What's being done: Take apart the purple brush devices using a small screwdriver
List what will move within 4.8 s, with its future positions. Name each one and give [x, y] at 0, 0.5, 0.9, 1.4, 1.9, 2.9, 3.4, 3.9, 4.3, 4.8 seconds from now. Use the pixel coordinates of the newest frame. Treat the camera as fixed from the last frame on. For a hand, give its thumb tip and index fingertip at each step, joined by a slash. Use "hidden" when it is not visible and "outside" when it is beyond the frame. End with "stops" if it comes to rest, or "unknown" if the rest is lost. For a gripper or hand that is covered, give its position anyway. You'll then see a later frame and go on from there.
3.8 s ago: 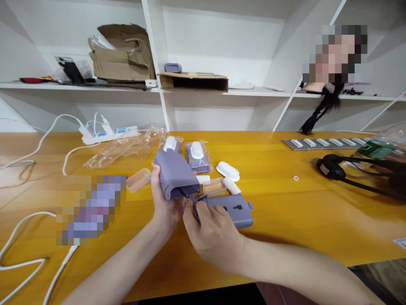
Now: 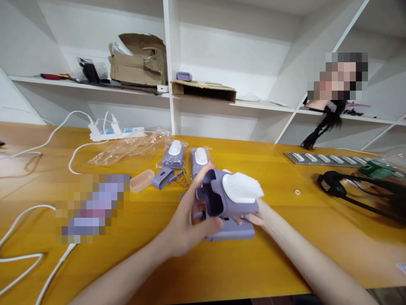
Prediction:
purple brush housing with white bristles: [230, 194] [225, 198] [215, 186] [238, 180] [233, 180] [215, 189] [216, 193] [216, 195] [218, 200] [221, 210]
left hand: [222, 214]/[210, 165] [211, 200]/[212, 178] [196, 184]/[200, 178] [221, 213]/[218, 172] [206, 191]/[207, 165] [193, 175]/[210, 183] [204, 189]/[204, 182] [207, 188]/[210, 175] [211, 198]/[215, 177] [216, 203]/[220, 185]
right hand: [231, 181]/[221, 186] [228, 193]/[219, 180] [242, 189]/[230, 168] [254, 181]/[236, 177] [254, 184]/[241, 170] [225, 199]/[226, 174] [219, 208]/[223, 182] [228, 198]/[228, 169] [226, 222]/[224, 178] [229, 241]/[223, 183]

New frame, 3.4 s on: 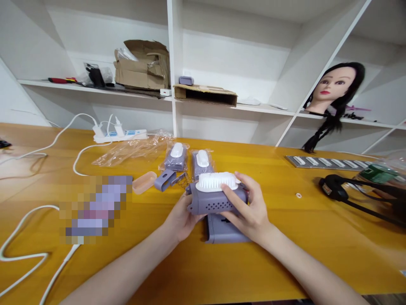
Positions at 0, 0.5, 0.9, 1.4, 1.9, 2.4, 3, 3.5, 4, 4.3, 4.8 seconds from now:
purple brush housing with white bristles: [218, 195] [217, 197] [219, 203] [222, 212] [222, 213] [223, 212] [223, 216] [221, 214] [219, 201] [220, 203] [237, 172]
left hand: [206, 191]/[205, 184] [208, 190]/[212, 177] [212, 200]/[217, 180] [218, 205]/[221, 187] [216, 207]/[221, 188] [216, 208]/[222, 186] [217, 211]/[220, 190] [213, 209]/[220, 190] [210, 196]/[217, 182] [214, 198]/[219, 182] [191, 175]/[196, 165]
right hand: [220, 210]/[225, 184] [230, 200]/[229, 172] [227, 224]/[225, 180] [230, 243]/[224, 185] [229, 243]/[226, 185] [235, 240]/[230, 183] [234, 247]/[228, 188] [232, 244]/[224, 189] [233, 233]/[224, 178] [227, 216]/[222, 186] [240, 182]/[242, 165]

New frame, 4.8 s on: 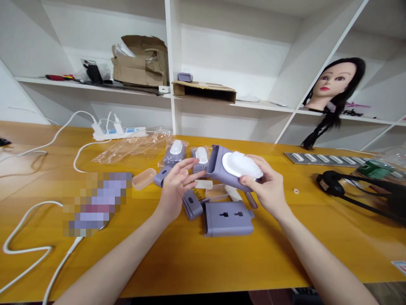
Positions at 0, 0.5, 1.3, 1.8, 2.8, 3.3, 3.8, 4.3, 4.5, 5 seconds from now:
purple brush housing with white bristles: [235, 168] [220, 186] [220, 186] [220, 187] [217, 194] [216, 191] [218, 194] [216, 201] stops
left hand: [190, 170]/[194, 161] [203, 182]/[208, 192] [204, 182]/[205, 195] [204, 181]/[209, 185] [210, 197]/[214, 178] [209, 193]/[211, 184] [211, 196]/[213, 175] [211, 198]/[214, 180] stops
right hand: [238, 177]/[240, 161] [225, 198]/[226, 176] [223, 199]/[225, 177] [223, 199]/[226, 177] [220, 211]/[227, 171] [220, 213]/[226, 174] [223, 215]/[227, 174] [222, 222]/[225, 177] [223, 224]/[225, 178] [223, 226]/[225, 179]

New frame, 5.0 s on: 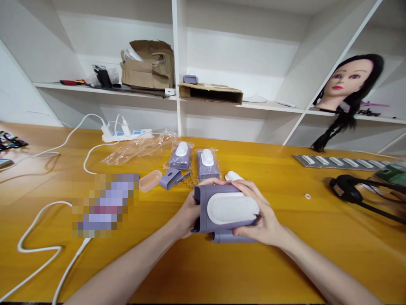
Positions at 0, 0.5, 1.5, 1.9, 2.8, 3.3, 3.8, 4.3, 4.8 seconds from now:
purple brush housing with white bristles: [228, 208] [226, 207] [228, 178] [190, 180] [174, 211] [177, 214] stops
complete purple brush device: [208, 163] [208, 163] [208, 163] [208, 163] [207, 162] [211, 159] [230, 166] [220, 177] [218, 176]
clear plastic bag: [208, 164] [208, 164] [208, 164] [208, 164] [207, 162] [211, 159] [225, 164] [217, 177] [216, 176]
translucent pink cap: hidden hidden hidden hidden hidden hidden [208, 151] [188, 177] [187, 176]
left hand: [219, 204]/[222, 185] [218, 205]/[221, 184] [193, 166]/[199, 166] [177, 163]/[179, 166] [175, 185]/[172, 191] [183, 180]/[181, 185] [184, 157]/[190, 153] [199, 172]/[200, 165] [196, 172]/[196, 156]
right hand: [232, 233]/[234, 183] [231, 232]/[234, 183] [230, 197]/[236, 165] [228, 200]/[231, 165] [199, 172]/[212, 154] [205, 163]/[217, 150] [242, 190]/[242, 152] [242, 195]/[249, 158] [255, 165]/[246, 161]

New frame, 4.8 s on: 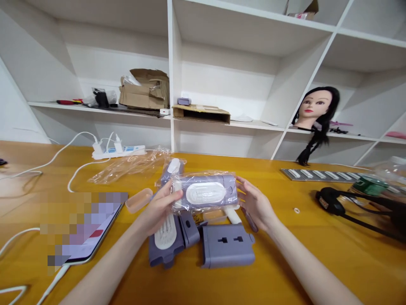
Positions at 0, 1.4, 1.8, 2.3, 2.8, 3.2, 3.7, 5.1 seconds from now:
complete purple brush device: [205, 192] [191, 185] [199, 193] [210, 191] [247, 167] [243, 171] [240, 173] [212, 198]
clear plastic bag: [205, 192] [214, 182] [222, 196] [224, 194] [168, 157] [133, 162] [133, 167] [127, 170]
translucent pink cap: [177, 193] [162, 185] [170, 189] [182, 189] [224, 158] [219, 164] [215, 167] [183, 197]
left hand: [185, 189]/[186, 173] [170, 181]/[172, 177] [178, 183]/[180, 180] [187, 182]/[188, 174] [127, 168]/[131, 163] [122, 163]/[124, 163] [148, 162]/[138, 154] [183, 185]/[190, 182]
right hand: [242, 181]/[234, 177] [261, 181]/[253, 188] [236, 201]/[231, 195] [236, 193]/[233, 194] [265, 172]/[263, 177] [262, 174]/[263, 179] [260, 175]/[261, 181] [232, 189]/[230, 200]

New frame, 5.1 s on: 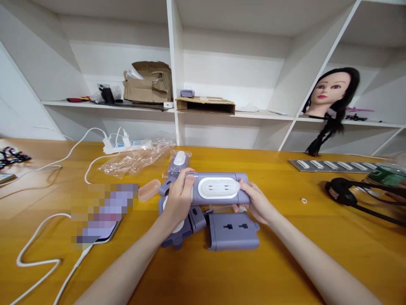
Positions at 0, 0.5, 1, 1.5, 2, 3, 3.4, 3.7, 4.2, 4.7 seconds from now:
purple brush housing with white bristles: [175, 227] [175, 227] [175, 227] [175, 227] [175, 227] [175, 227] [182, 210] [193, 207] [196, 217] [196, 217]
complete purple brush device: [218, 188] [217, 185] [219, 182] [240, 167] [239, 170] [240, 171] [239, 171] [237, 172] [237, 172] [249, 165]
translucent pink cap: [189, 186] [188, 184] [192, 180] [195, 172] [200, 180] stops
flat purple shell with two slots: [233, 230] [233, 230] [233, 230] [233, 230] [233, 230] [233, 230] [233, 230] [233, 230] [233, 230] [252, 229]
small purple end cap: [197, 219] [197, 219] [197, 219] [197, 219] [197, 219] [197, 219] [202, 214] [211, 212] stops
small purple hollow insert: [165, 188] [165, 188] [165, 188] hidden hidden hidden [171, 186] [175, 185] stops
left hand: [190, 176]/[195, 173] [186, 172]/[194, 172] [189, 166]/[196, 168] [199, 164]/[199, 163] [203, 172]/[200, 168] [195, 178]/[195, 176] [199, 215]/[190, 194] [211, 213]/[200, 192] [233, 253]/[231, 210] [250, 249]/[246, 216]
right hand: [238, 179]/[235, 190] [238, 179]/[240, 189] [238, 177]/[236, 182] [254, 167]/[250, 169] [254, 169]/[248, 171] [253, 170]/[249, 173] [253, 170]/[249, 173] [251, 172]/[248, 175] [251, 173]/[249, 175] [261, 168]/[259, 171]

